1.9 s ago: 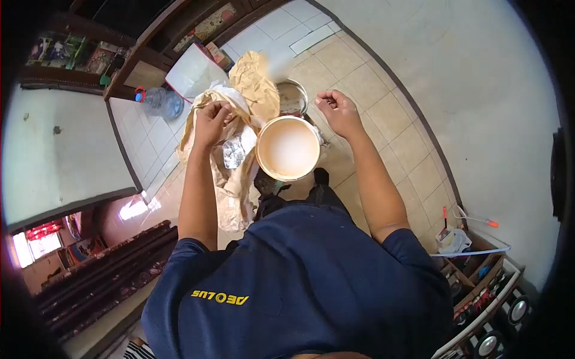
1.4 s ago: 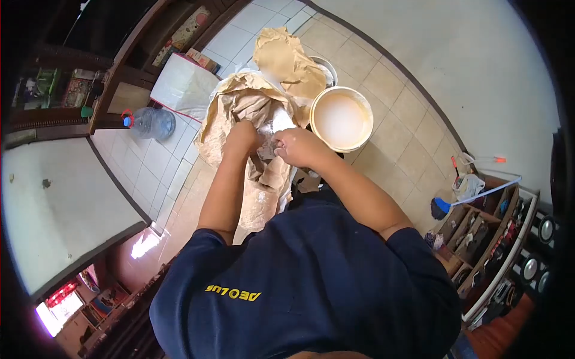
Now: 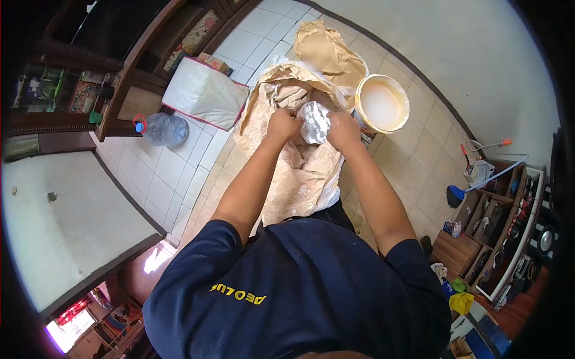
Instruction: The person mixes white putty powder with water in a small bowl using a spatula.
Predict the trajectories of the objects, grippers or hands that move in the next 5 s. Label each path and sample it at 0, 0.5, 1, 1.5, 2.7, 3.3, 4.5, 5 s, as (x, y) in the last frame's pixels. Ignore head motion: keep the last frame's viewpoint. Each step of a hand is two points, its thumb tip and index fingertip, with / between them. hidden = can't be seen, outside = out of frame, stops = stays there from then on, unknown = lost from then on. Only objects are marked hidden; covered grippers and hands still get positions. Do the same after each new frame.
small metal bowl: (360, 63) (360, 63) (360, 63) (360, 63) (326, 20) (260, 60) (272, 130) (271, 132)
red plastic scraper: hidden hidden hidden hidden (341, 28) (283, 67) (293, 133) (292, 134)
wide metal putty scraper: (314, 122) (314, 124) (305, 113) (312, 111) (312, 109) (311, 113) (317, 112) (318, 116)
large paper sack of putty powder: (292, 144) (292, 141) (296, 138) (296, 158) stops
left hand: (302, 121)/(296, 119) (310, 114)/(304, 110) (288, 107)/(269, 90) (364, 47)/(363, 43) (309, 18)/(309, 25) (228, 60)/(228, 63) (252, 140)/(254, 139) (249, 140)/(251, 142)
right hand: (333, 126)/(330, 119) (323, 113)/(317, 108) (327, 110)/(326, 106) (325, 102)/(325, 101) (332, 104)/(331, 107) (327, 109)/(327, 100) (327, 114)/(338, 99) (329, 120)/(334, 116)

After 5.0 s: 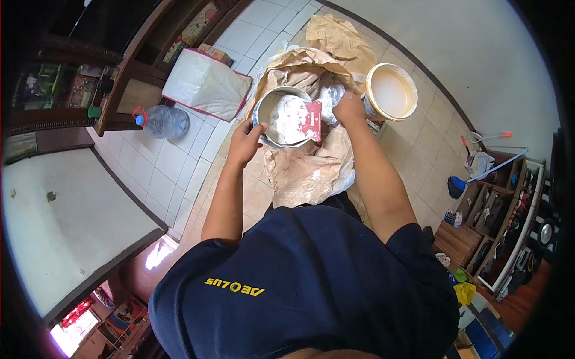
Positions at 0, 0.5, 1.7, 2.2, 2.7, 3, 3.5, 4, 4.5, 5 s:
small metal bowl: (284, 117) (285, 116) (285, 117) (285, 116) (282, 120) (281, 121) (296, 118) (298, 113) (281, 114) (278, 113)
red plastic scraper: (306, 119) (308, 118) (308, 119) (308, 118) (306, 123) (305, 124) (317, 107) (328, 90) (303, 108) (301, 109)
wide metal putty scraper: (330, 102) (330, 100) (324, 104) (327, 105) (335, 110) (343, 117) (323, 104) (301, 101) (351, 111) (330, 96)
left hand: (262, 125)/(264, 128) (265, 124)/(267, 125) (265, 123)/(266, 126) (265, 122)/(267, 124) (258, 127)/(261, 122) (257, 129)/(260, 124) (278, 126)/(282, 125) (283, 126)/(287, 123) (262, 130)/(266, 126) (257, 128)/(262, 124)
right hand: (341, 106)/(345, 102) (337, 102)/(334, 108) (327, 104)/(324, 103) (334, 107)/(332, 107) (346, 114)/(345, 118) (358, 120)/(360, 125) (339, 102)/(340, 102) (319, 106)/(315, 92) (364, 120)/(357, 123) (336, 107)/(342, 103)

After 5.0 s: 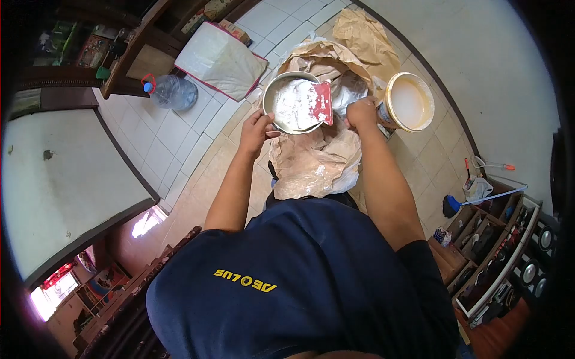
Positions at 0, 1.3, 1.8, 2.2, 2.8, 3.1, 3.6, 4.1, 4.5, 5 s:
right hand: (352, 107)/(358, 103) (339, 114)/(336, 114) (341, 112)/(340, 115) (341, 110)/(347, 113) (362, 94)/(364, 100) (358, 105)/(362, 105) (357, 118)/(358, 115) (351, 108)/(347, 112) (344, 110)/(342, 109) (343, 111)/(342, 115)

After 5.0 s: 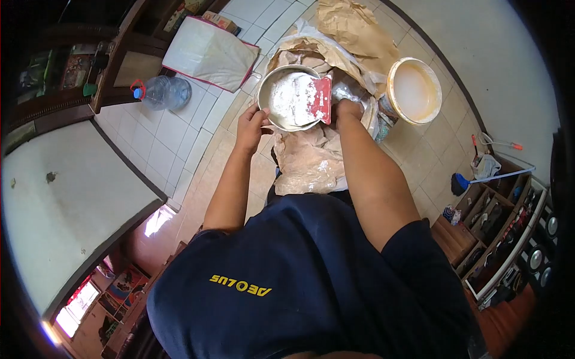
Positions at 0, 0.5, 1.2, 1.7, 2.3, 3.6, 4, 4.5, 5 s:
small metal bowl: (290, 98) (292, 96) (287, 100) (282, 103) (300, 104) (287, 101) (282, 97) (287, 101) (294, 110)
red plastic scraper: (318, 99) (319, 97) (314, 101) (309, 104) (330, 90) (312, 111) (307, 106) (314, 107) (320, 111)
wide metal putty scraper: (348, 92) (351, 93) (351, 101) (360, 108) (318, 102) (361, 113) (350, 111) (357, 102) (355, 108)
left hand: (266, 109)/(270, 104) (267, 107)/(272, 105) (260, 112)/(266, 108) (257, 116)/(261, 111) (278, 117)/(284, 112) (262, 106)/(268, 99) (257, 102)/(265, 97) (263, 109)/(269, 103) (270, 121)/(274, 114)
right hand: (343, 101)/(343, 104) (343, 105)/(343, 102) (347, 123)/(346, 113) (368, 124)/(367, 122) (332, 120)/(336, 116) (364, 128)/(361, 124) (362, 123)/(366, 120) (370, 119)/(375, 117) (371, 121)/(376, 116)

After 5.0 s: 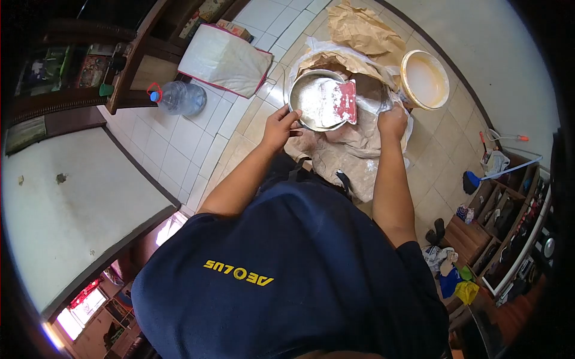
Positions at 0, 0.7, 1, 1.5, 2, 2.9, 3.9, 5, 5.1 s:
wide metal putty scraper: (373, 101) (369, 99) (369, 100) (365, 102) (372, 101) (366, 104) (377, 106) (368, 109) (353, 92)
left hand: (298, 110)/(300, 105) (299, 107)/(301, 102) (298, 107)/(301, 103) (299, 105)/(301, 102) (298, 105)/(301, 100) (299, 99)/(302, 97) stops
right hand: (388, 112)/(392, 108) (383, 104)/(388, 97) (382, 103)/(390, 96) (379, 103)/(387, 101) (378, 110)/(385, 109) (370, 109)/(373, 114) (375, 111)/(377, 109) (374, 120)/(376, 114) (363, 105)/(365, 97)

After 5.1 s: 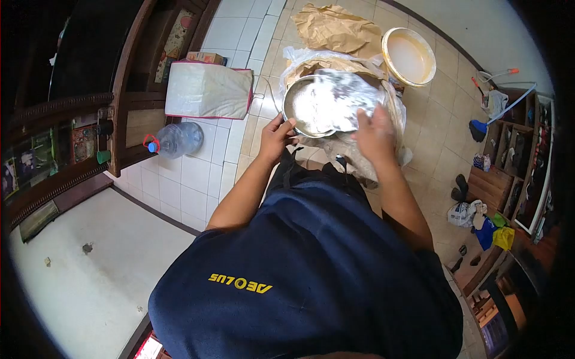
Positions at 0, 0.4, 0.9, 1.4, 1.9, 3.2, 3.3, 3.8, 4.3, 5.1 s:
red plastic scraper: (332, 108) (337, 114) (330, 110) (334, 108) (335, 106) (336, 104) (337, 104) (338, 106) (337, 107) (342, 99)
wide metal putty scraper: (346, 100) (340, 95) (369, 104) (363, 92) (362, 95) (364, 97) (361, 95) (368, 98) (370, 102) (322, 109)
right hand: (360, 110)/(360, 101) (354, 111)/(355, 106) (380, 114)/(373, 115) (380, 100)/(382, 100) (380, 93)/(381, 92) (361, 106)/(362, 106) (362, 103)/(364, 105) (369, 102)/(369, 101) (371, 111)/(372, 110) (340, 124)/(342, 114)

